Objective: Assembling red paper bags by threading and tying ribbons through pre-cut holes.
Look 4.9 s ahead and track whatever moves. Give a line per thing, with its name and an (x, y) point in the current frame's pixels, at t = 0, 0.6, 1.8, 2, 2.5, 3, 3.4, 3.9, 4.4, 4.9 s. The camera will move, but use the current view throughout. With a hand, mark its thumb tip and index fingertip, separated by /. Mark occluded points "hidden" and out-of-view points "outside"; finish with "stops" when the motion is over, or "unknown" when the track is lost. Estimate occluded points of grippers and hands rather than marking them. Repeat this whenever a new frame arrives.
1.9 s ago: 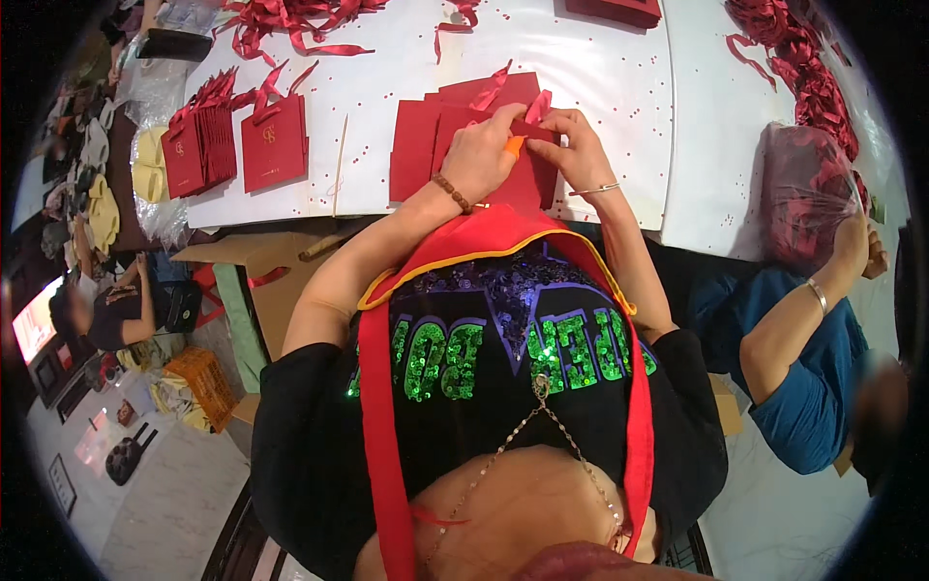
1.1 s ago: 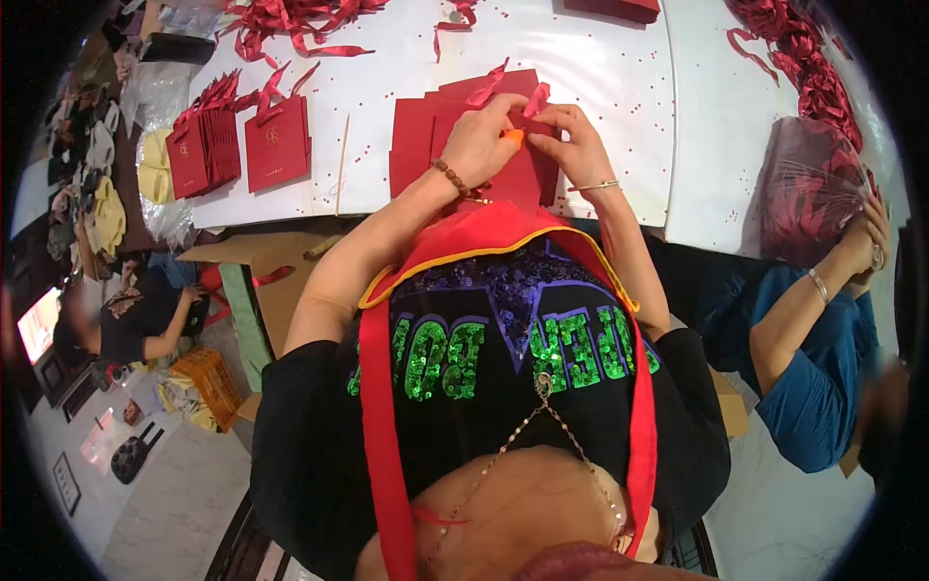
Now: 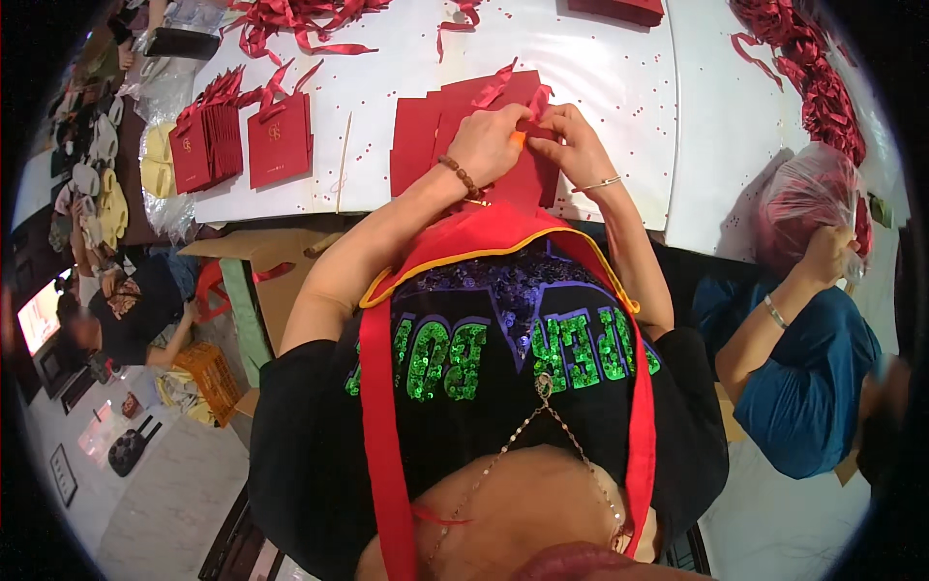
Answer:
red paper gift bag: (508, 171) (507, 173) (499, 174) (490, 174) (479, 172) (482, 164) (476, 171) (472, 171) (467, 163) (487, 150)
red satin ribbon: (534, 103) (536, 106) (535, 99) (520, 127) (473, 162) (489, 145) (477, 148) (475, 147) (469, 60) (499, 103)
left hand: (518, 132)/(524, 116) (517, 133)/(528, 117) (517, 142)/(521, 110) (513, 120)/(503, 107) (492, 126)/(493, 125) (490, 72)/(497, 83) (479, 88)/(491, 79) (504, 99)/(503, 97) (455, 22)/(468, 30) (431, 79)/(452, 87)
right hand: (532, 143)/(536, 134) (535, 143)/(536, 136) (530, 143)/(529, 128) (530, 144)/(528, 129) (514, 147)/(510, 131) (519, 138)/(523, 126) (517, 142)/(520, 130) (512, 138)/(515, 120) (499, 153)/(506, 115) (520, 110)/(534, 99)

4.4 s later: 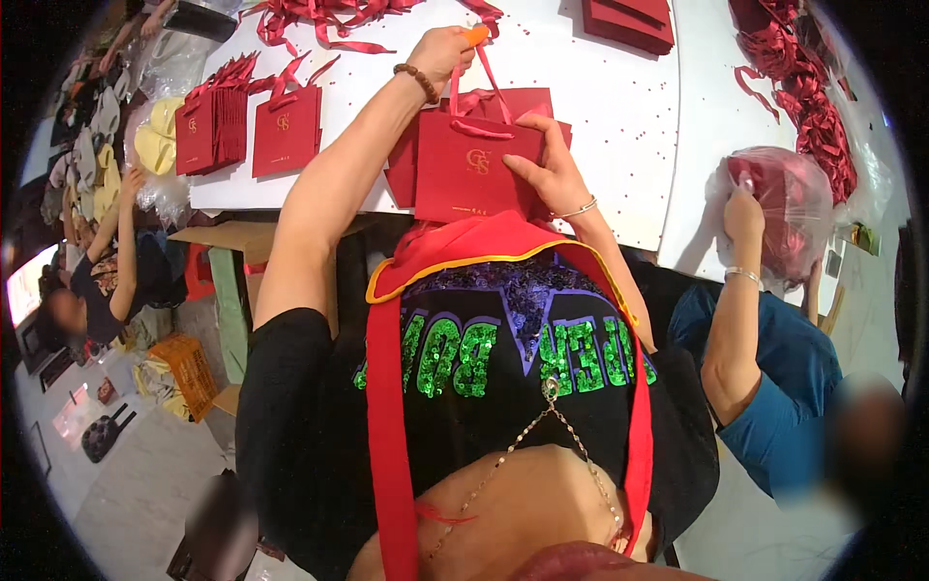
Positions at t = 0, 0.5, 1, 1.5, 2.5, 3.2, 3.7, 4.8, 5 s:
red paper gift bag: (473, 170) (494, 157) (498, 129) (274, 127) stops
red paper gift bag: hidden hidden hidden (412, 167) (499, 145) (495, 146) (495, 156) stops
red satin ribbon: (486, 70) (512, 114) (528, 76) (260, 92) (262, 86) (262, 86) hidden hidden hidden
thin wooden stick: (344, 146) (344, 146) (344, 146) (344, 146) (344, 146) (355, 138) (360, 133) hidden hidden
left hand: (476, 32)/(487, 41) (449, 84)/(466, 95) (462, 124)/(445, 98) (248, 141)/(236, 132) (437, 65)/(425, 49) (407, 114)/(423, 94) (350, 162)/(341, 135) (848, 178)/(844, 175) (846, 191)/(844, 187)
right hand: (507, 162)/(516, 126) (531, 123)/(544, 113) (561, 92)/(578, 87) (465, 156)/(464, 115) (533, 138)/(571, 97) (505, 156)/(512, 118) (462, 163)/(478, 125) stops

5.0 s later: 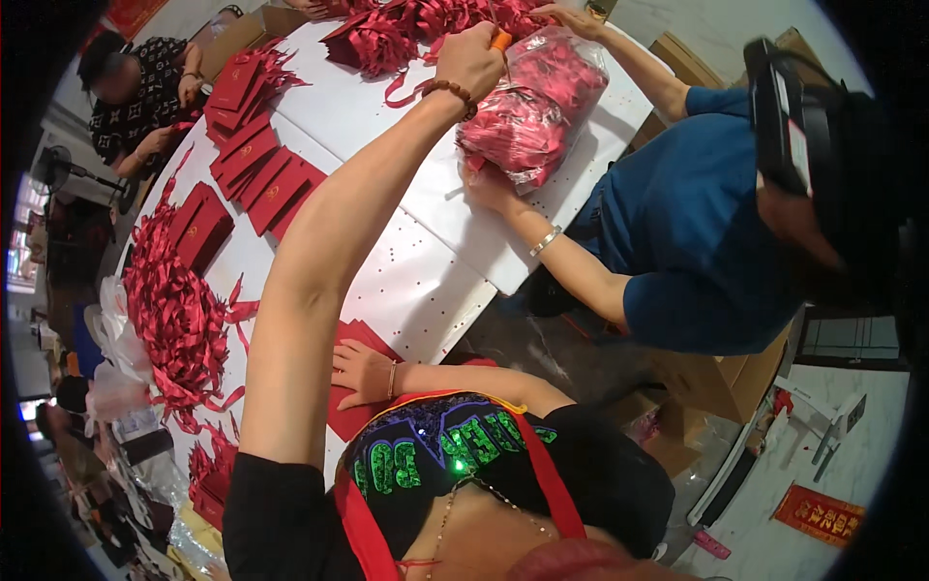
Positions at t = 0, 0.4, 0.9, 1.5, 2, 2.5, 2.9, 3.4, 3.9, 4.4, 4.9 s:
red satin ribbon: hidden hidden hidden hidden hidden (280, 378) (277, 393) (265, 392) (284, 398) stops
thin wooden stick: hidden (519, 16) outside (353, 225) (369, 243) stops
left hand: (499, 42)/(499, 40) (528, 47)/(518, 52) (531, 18)/(529, 21) (363, 264)/(363, 241) (294, 379)/(290, 367) (283, 393)/(275, 381) (279, 397)/(278, 397) (291, 411)/(291, 400) (326, 387)/(321, 383) stops
right hand: (344, 408)/(327, 379) (346, 409)/(328, 379) (344, 410)/(324, 387) (356, 402)/(321, 362) (358, 403)/(329, 368) (341, 388)/(318, 376) (340, 385)/(322, 372) (332, 371)/(320, 358) (336, 373)/(327, 355) (336, 370)/(326, 358) (336, 370)/(326, 362)

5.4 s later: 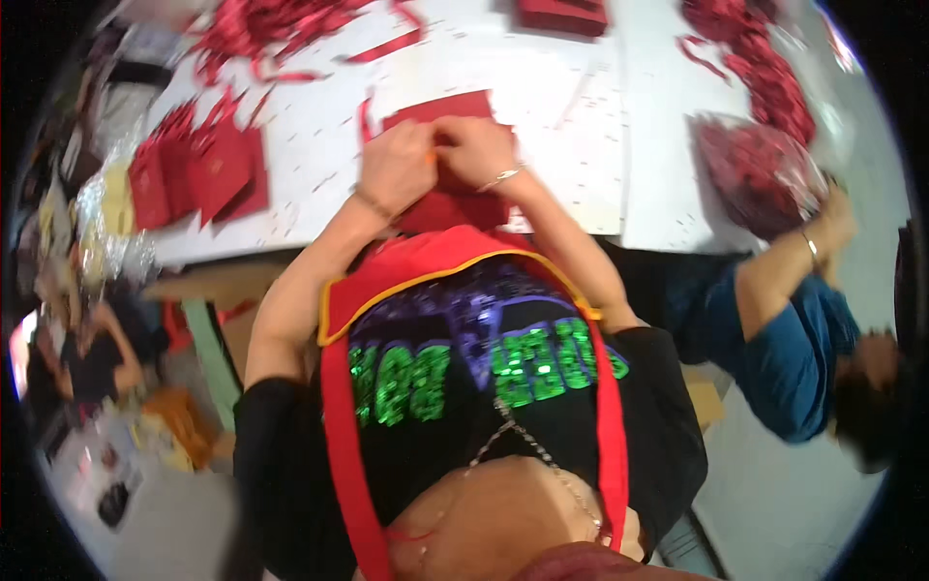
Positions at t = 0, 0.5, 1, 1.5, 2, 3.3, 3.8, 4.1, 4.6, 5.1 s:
red satin ribbon: (366, 119) (392, 135) (394, 178) (391, 142) (371, 160) (411, 117) (424, 118) (433, 108) (412, 112) (408, 114)
left hand: (428, 145)/(426, 138) (408, 146)/(408, 132) (403, 144)/(396, 146) (396, 62)/(405, 56) (330, 195)/(340, 146) (394, 132)/(394, 124) (394, 136)/(398, 128) (433, 140)/(438, 129) (435, 152)/(436, 143) (430, 150)/(427, 146)
right hand: (437, 148)/(431, 134) (428, 158)/(432, 140) (413, 168)/(419, 156) (429, 151)/(438, 132) (424, 151)/(423, 136) (435, 155)/(445, 140) (467, 164)/(476, 149) (460, 158)/(470, 142) (451, 156)/(459, 141) (857, 187)/(832, 156)

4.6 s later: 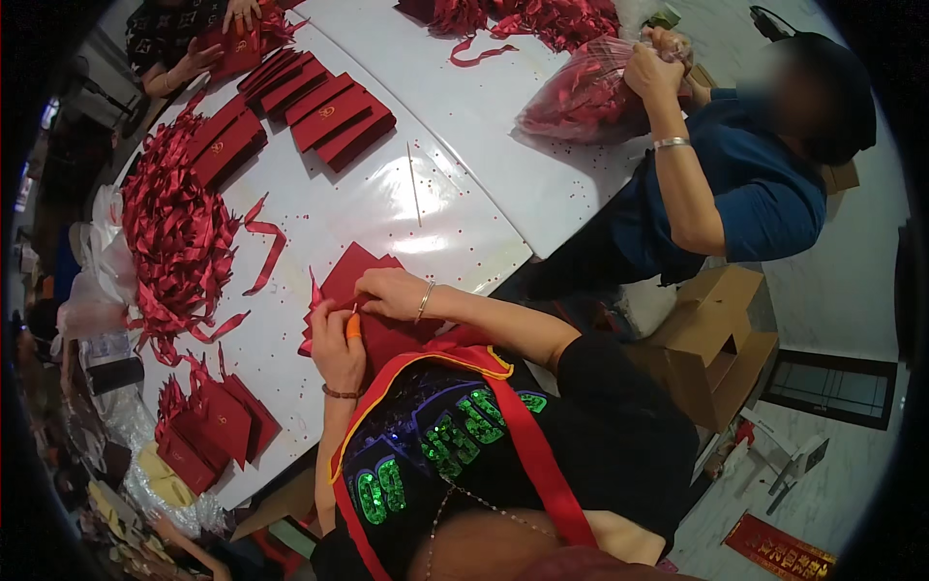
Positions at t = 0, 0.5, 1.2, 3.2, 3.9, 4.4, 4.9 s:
red satin ribbon: (314, 305) (315, 304) (314, 305) (320, 315) (321, 330) stops
left hand: (350, 319)/(346, 312) (350, 317)/(345, 316) (349, 324)/(345, 323) (353, 336)/(350, 333) (363, 316)/(358, 316) stops
right hand: (365, 310)/(363, 294) (653, 10)/(615, 13) (699, 36)/(659, 43) (364, 313)/(365, 308) (378, 303)/(369, 286) stops

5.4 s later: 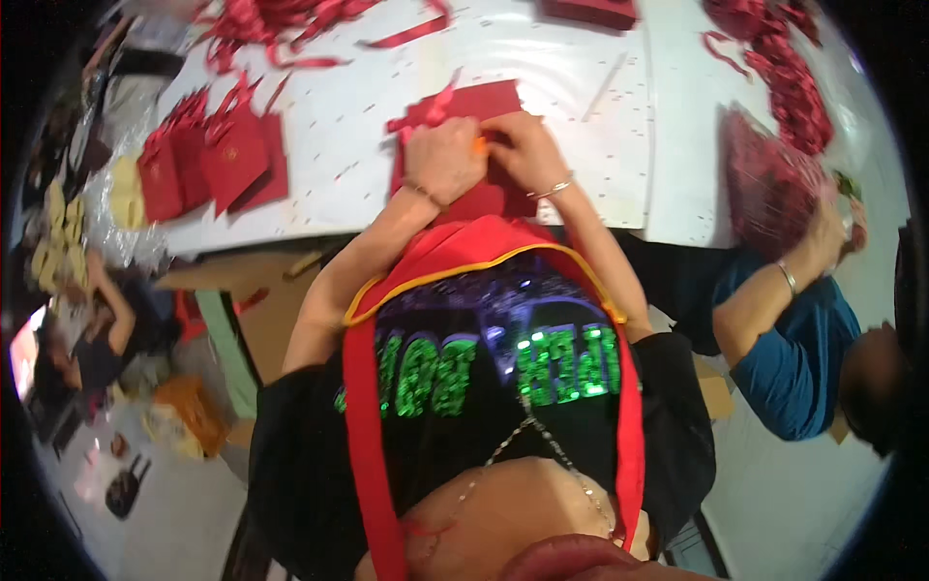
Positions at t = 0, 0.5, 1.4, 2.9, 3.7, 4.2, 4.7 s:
red paper gift bag: (472, 182) (447, 183) (443, 186) (422, 179) (483, 143) (476, 162) (472, 158)
red satin ribbon: (424, 116) (449, 139) (435, 149) (448, 88) (485, 60) (465, 98) (493, 87)
red satin ribbon: (418, 31) (418, 31) (418, 31) (418, 31) (418, 31) (408, 42) (377, 74)
left hand: (474, 142)/(466, 138) (448, 134)/(448, 133) (452, 125)/(453, 134) (457, 46)/(455, 61) (444, 103)/(435, 91) (382, 73)/(383, 66) (312, 91)/(328, 50)
right hand: (485, 146)/(479, 130) (464, 156)/(467, 140) (460, 153)/(466, 139) (460, 165)/(472, 122) (542, 99)/(541, 82) (507, 141)/(531, 115) (462, 150)/(467, 101)

